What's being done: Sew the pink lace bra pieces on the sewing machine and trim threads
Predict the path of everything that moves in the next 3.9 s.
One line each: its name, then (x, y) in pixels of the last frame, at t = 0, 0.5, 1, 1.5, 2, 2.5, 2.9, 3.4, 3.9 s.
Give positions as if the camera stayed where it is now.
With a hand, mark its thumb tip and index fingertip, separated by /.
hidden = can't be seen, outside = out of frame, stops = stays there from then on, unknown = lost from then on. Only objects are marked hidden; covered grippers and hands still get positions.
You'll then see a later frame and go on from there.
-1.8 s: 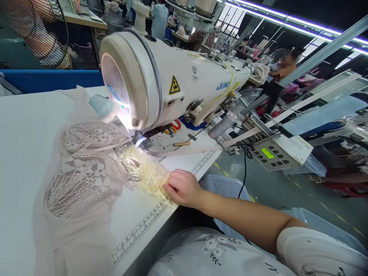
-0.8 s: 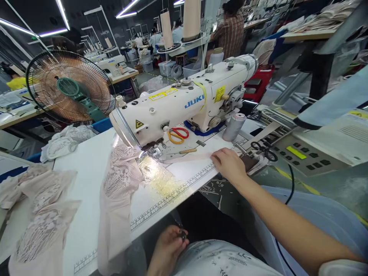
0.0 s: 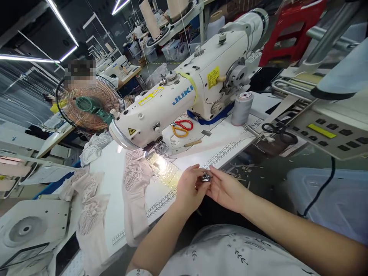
metal bobbin case: (206, 177) (201, 174) (204, 174) (205, 169) (194, 163) stops
empty metal bobbin: hidden hidden hidden hidden (221, 163) (183, 152) (183, 113) (182, 58) (183, 83)
left hand: (206, 182)/(206, 177) (202, 180)/(201, 171) (205, 179)/(210, 171) (206, 172)/(211, 164) (190, 164)/(195, 158) (183, 154)/(182, 153) (153, 105)/(158, 95) (167, 72)/(166, 72) (171, 74)/(169, 75)
right hand: (205, 168)/(196, 173) (205, 171)/(201, 173) (208, 174)/(201, 170) (210, 168)/(203, 167) (221, 162)/(213, 158) (188, 153)/(184, 146) (166, 81)/(168, 80) (183, 57)/(178, 52) (185, 87)/(183, 80)

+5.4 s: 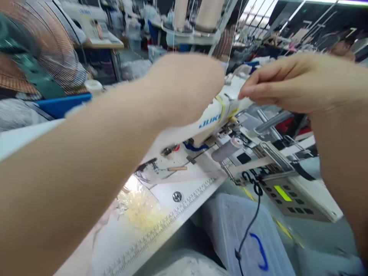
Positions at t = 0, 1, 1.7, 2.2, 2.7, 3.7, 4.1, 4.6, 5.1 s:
left hand: (190, 98)/(196, 98) (181, 101)/(183, 105) (181, 104)/(186, 106) (180, 103)/(184, 106) (179, 105)/(184, 107) (179, 108)/(186, 106) stops
right hand: (239, 91)/(240, 95) (199, 83)/(199, 95) (206, 77)/(208, 88) (201, 82)/(201, 91) (204, 84)/(207, 94) (198, 81)/(206, 82) (195, 83)/(202, 83) (194, 88)/(201, 89) unknown

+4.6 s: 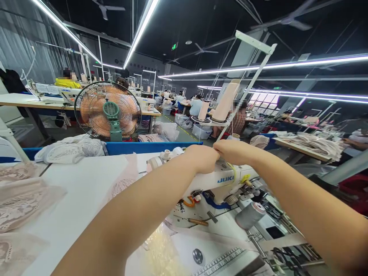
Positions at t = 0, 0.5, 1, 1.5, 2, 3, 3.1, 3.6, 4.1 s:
red and orange scissors: (189, 202) (189, 202) (189, 202) (189, 202) (189, 202) (253, 229) (252, 214) (240, 254) (190, 200)
left hand: (209, 165)/(212, 166) (209, 167)/(212, 167) (209, 165)/(212, 166) (207, 161)/(209, 164) (211, 154)/(209, 159) (216, 145)/(215, 148) (219, 147)/(217, 150) (230, 142)/(226, 146) outside

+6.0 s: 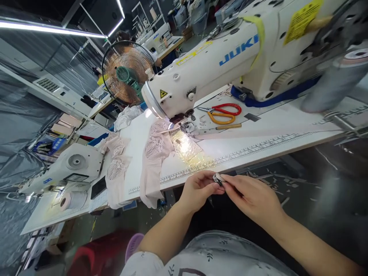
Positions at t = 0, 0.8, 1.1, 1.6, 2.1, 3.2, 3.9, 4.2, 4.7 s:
metal bobbin case: (217, 180) (208, 197) (208, 196) (203, 189) (206, 193) (204, 192) (202, 190) (204, 194) (200, 188)
left hand: (222, 186)/(218, 177) (205, 196)/(209, 192) (205, 195)/(210, 192) (201, 187)/(203, 184) (204, 191)/(206, 187) (201, 190)/(204, 186) (202, 191)/(202, 184) (202, 192)/(207, 188) (198, 186)/(200, 182)
right hand: (227, 182)/(221, 178) (216, 196)/(215, 205) (218, 190)/(217, 200) (215, 197)/(218, 209) (215, 181)/(214, 190) (216, 186)/(217, 189) (209, 192)/(212, 199) (210, 183)/(212, 189) (215, 191)/(218, 198)

